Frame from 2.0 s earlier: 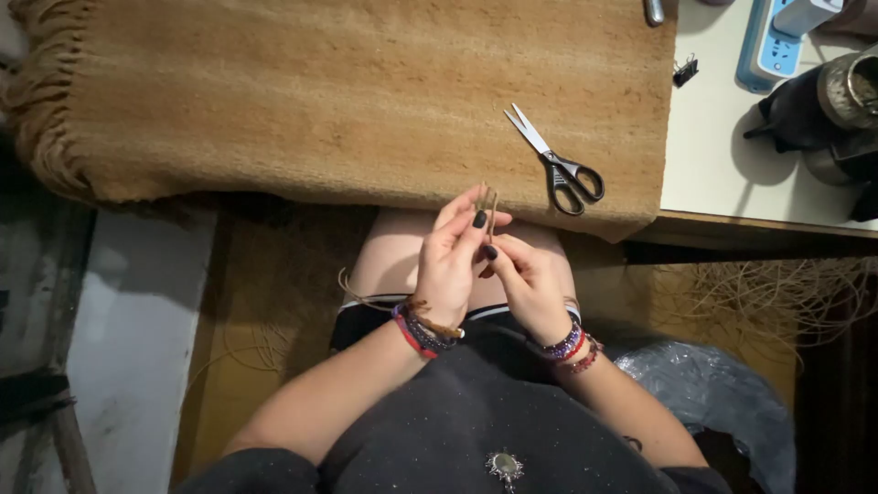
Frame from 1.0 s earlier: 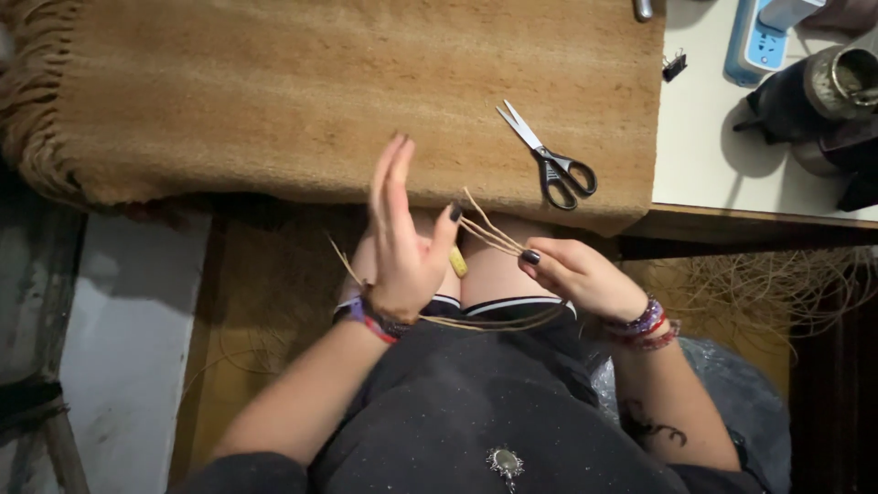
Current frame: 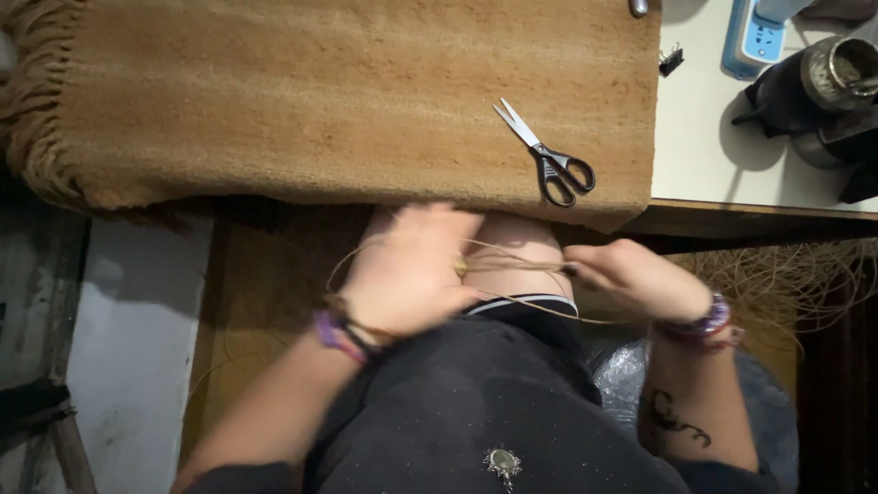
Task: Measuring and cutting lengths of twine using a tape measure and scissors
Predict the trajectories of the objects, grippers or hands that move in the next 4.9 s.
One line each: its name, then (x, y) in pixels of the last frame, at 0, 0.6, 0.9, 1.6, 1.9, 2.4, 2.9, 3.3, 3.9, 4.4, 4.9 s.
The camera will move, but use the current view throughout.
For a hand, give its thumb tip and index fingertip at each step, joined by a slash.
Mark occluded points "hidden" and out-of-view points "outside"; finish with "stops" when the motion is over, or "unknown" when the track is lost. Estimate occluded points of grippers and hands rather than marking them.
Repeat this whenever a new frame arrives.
bunch of tan twine strands: (510, 265) (502, 226) (535, 273) (523, 270) (513, 234) (532, 273) (502, 231) (516, 245) (532, 256) (499, 232) (510, 244)
left hand: (489, 296)/(477, 228) (391, 224)/(379, 226) (528, 278)/(520, 267) (520, 287)/(518, 260) (427, 232)/(436, 233) (532, 280)/(526, 265) (403, 241)/(410, 219) (433, 244)/(444, 250) (488, 254)/(484, 259) (541, 308)/(538, 233) (439, 258)/(432, 225)
right hand: (568, 272)/(581, 280) (640, 250)/(637, 260) (551, 275)/(533, 263) (549, 275)/(541, 263) (632, 260)/(623, 259) (545, 277)/(533, 265) (623, 262)/(615, 245) (627, 262)/(633, 273) (593, 262)/(598, 269) (536, 266)/(535, 260) (618, 265)/(611, 260)

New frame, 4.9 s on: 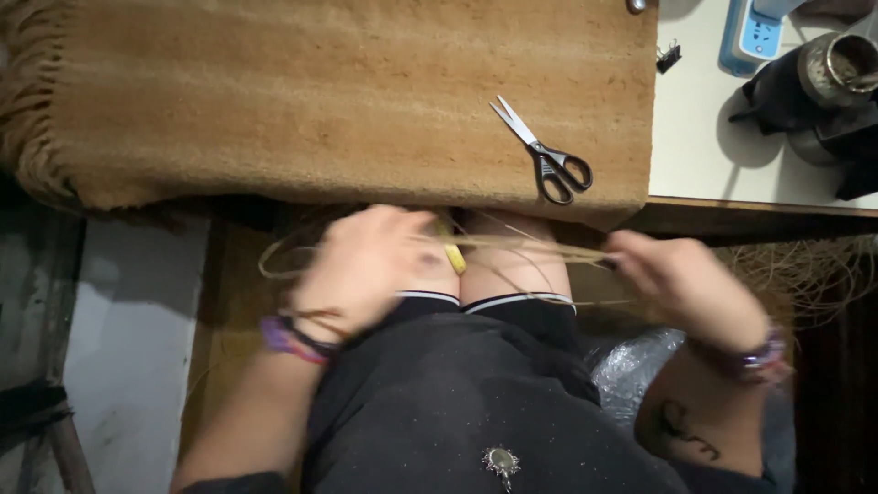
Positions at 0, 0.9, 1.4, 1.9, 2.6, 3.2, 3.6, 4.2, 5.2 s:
bunch of tan twine strands: (508, 244) (534, 266) (504, 271) (504, 228) (503, 238) (497, 244) (506, 247) (510, 255) (436, 199)
left hand: (436, 258)/(429, 225) (499, 276)/(483, 275) (482, 291)/(494, 221) (363, 229)/(351, 235) (404, 254)/(411, 234) (402, 255)/(420, 245) (433, 248)/(442, 246) (464, 257)/(471, 256) (421, 208)/(432, 219)
right hand: (616, 265)/(609, 260) (590, 273)/(604, 280) (567, 282)/(576, 282) (670, 261)/(680, 277) (616, 257)/(608, 246) (602, 255)/(602, 251) (597, 255)/(586, 251) (573, 259)/(562, 260) (562, 201)/(572, 168)

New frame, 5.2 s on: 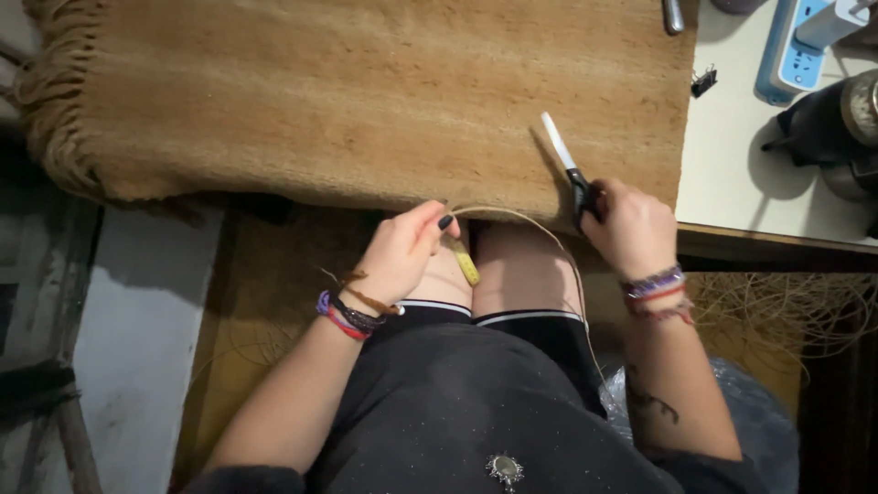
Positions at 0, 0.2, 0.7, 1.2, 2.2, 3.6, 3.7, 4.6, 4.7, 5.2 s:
black-handled scissors: (576, 178) (562, 246) (512, 253) (519, 257) (577, 166) stops
bunch of tan twine strands: (460, 213) (438, 200) (475, 235) (480, 242) (474, 214) (456, 234) (525, 282) (506, 269) (533, 282) (517, 224)
left hand: (444, 221)/(454, 233) (427, 206)/(431, 225) (461, 247)/(471, 256) (481, 262)/(473, 291) (474, 206)/(495, 214) (531, 277)/(557, 246) (513, 280)/(540, 247) (428, 292)/(441, 215) (539, 319)/(546, 228) (385, 210)/(376, 216)
right hand: (583, 220)/(596, 188) (565, 291)/(559, 242) (501, 300)/(498, 282) (522, 293)/(513, 296) (491, 260)/(497, 298) (523, 281)/(529, 292) (520, 282)/(529, 301) (605, 279)/(601, 285) (556, 293)/(554, 293) (669, 269)/(662, 277)

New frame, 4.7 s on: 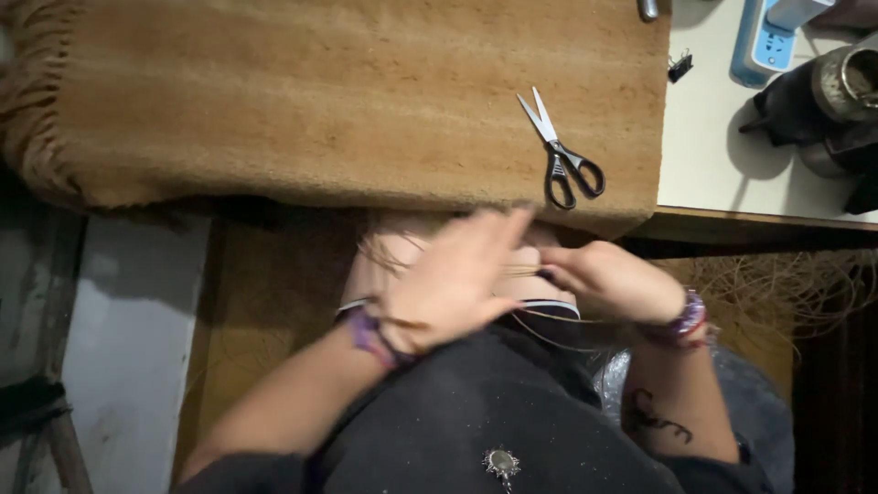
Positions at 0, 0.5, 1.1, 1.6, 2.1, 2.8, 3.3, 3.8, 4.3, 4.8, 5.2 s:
bunch of tan twine strands: (523, 269) (504, 212) (549, 260) (507, 223) (537, 269) (533, 264) (510, 210) (533, 225) (544, 266) (512, 207) (533, 234)
left hand: (529, 304)/(531, 213) (371, 203)/(362, 210) (540, 269)/(533, 264) (428, 221)/(416, 222) (554, 284)/(548, 235) (511, 274)/(511, 210) (383, 207)/(367, 214) (448, 233)/(451, 229) (542, 284)/(561, 235) (390, 212)/(389, 199) (454, 246)/(453, 246)
right hand: (546, 278)/(544, 279) (656, 248)/(650, 257) (577, 266)/(555, 256) (619, 252)/(609, 251) (542, 276)/(555, 270) (573, 271)/(562, 256) (665, 245)/(683, 268) (643, 244)/(650, 259) (560, 266)/(550, 260) (647, 247)/(649, 257) (641, 253)/(649, 262)

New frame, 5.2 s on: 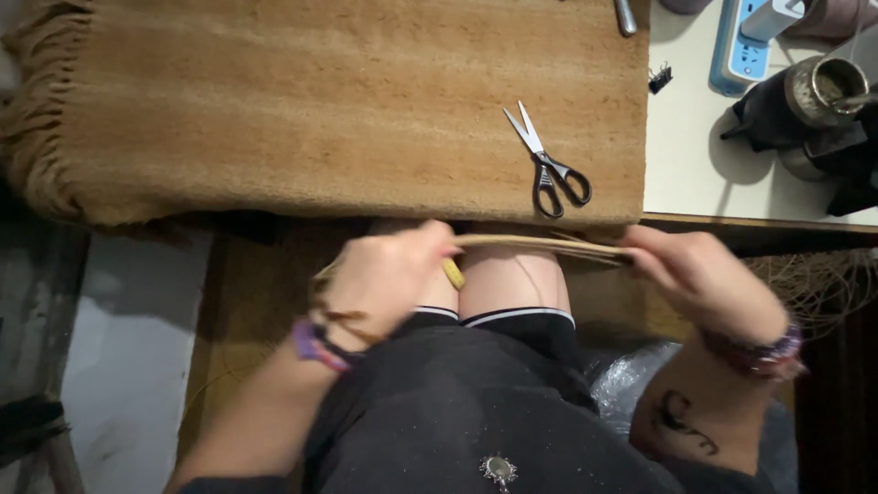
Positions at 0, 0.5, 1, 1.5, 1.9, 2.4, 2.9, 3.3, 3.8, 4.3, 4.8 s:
bunch of tan twine strands: (521, 243) (535, 268) (518, 265) (505, 224) (521, 254) (532, 269) (491, 245) (489, 234) (513, 258) (481, 209) (487, 197)
left hand: (444, 256)/(444, 256) (526, 281)/(523, 265) (508, 287)/(519, 221) (402, 233)/(397, 235) (474, 267)/(465, 271) (523, 287)/(530, 251) (441, 253)/(444, 252) (411, 235)/(415, 237) (488, 276)/(484, 263) (402, 209)/(404, 210) (426, 205)/(423, 207)
right hand: (627, 258)/(636, 267) (550, 266)/(541, 267) (548, 270)/(551, 267) (621, 239)/(628, 256) (579, 252)/(569, 258) (530, 267)/(528, 269) (532, 299)/(524, 225) (562, 259)/(563, 259) (532, 280)/(535, 266) (527, 288)/(528, 206) (527, 278)/(522, 249)

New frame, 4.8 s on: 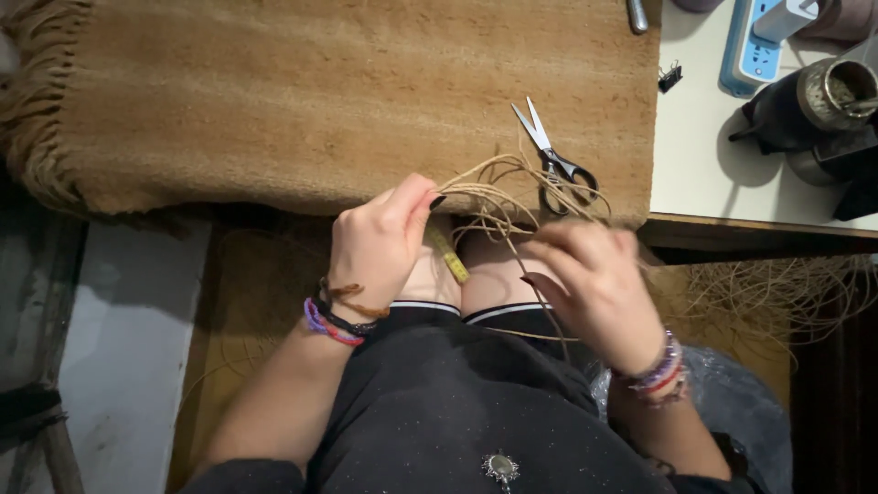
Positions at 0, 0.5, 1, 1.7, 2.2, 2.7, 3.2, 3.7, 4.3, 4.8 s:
bunch of tan twine strands: (494, 192) (500, 253) (508, 238) (491, 222) (485, 217) (480, 209) (472, 201) (495, 261) (493, 269) (484, 208)
left hand: (432, 199)/(429, 201) (490, 256)/(490, 253) (484, 262)/(491, 199) (461, 224)/(464, 226) (434, 203)/(430, 206) (428, 192)/(428, 196) (395, 171)/(395, 172) (486, 272)/(475, 261) (487, 287)/(487, 245) (430, 211)/(439, 220)
right hand: (532, 275)/(528, 246) (511, 276)/(489, 232) (541, 254)/(547, 255) (510, 264)/(507, 226) (525, 267)/(519, 199) (524, 262)/(539, 175) (563, 230)/(551, 182) (508, 265)/(499, 257) (502, 279)/(503, 275) (564, 252)/(550, 245)

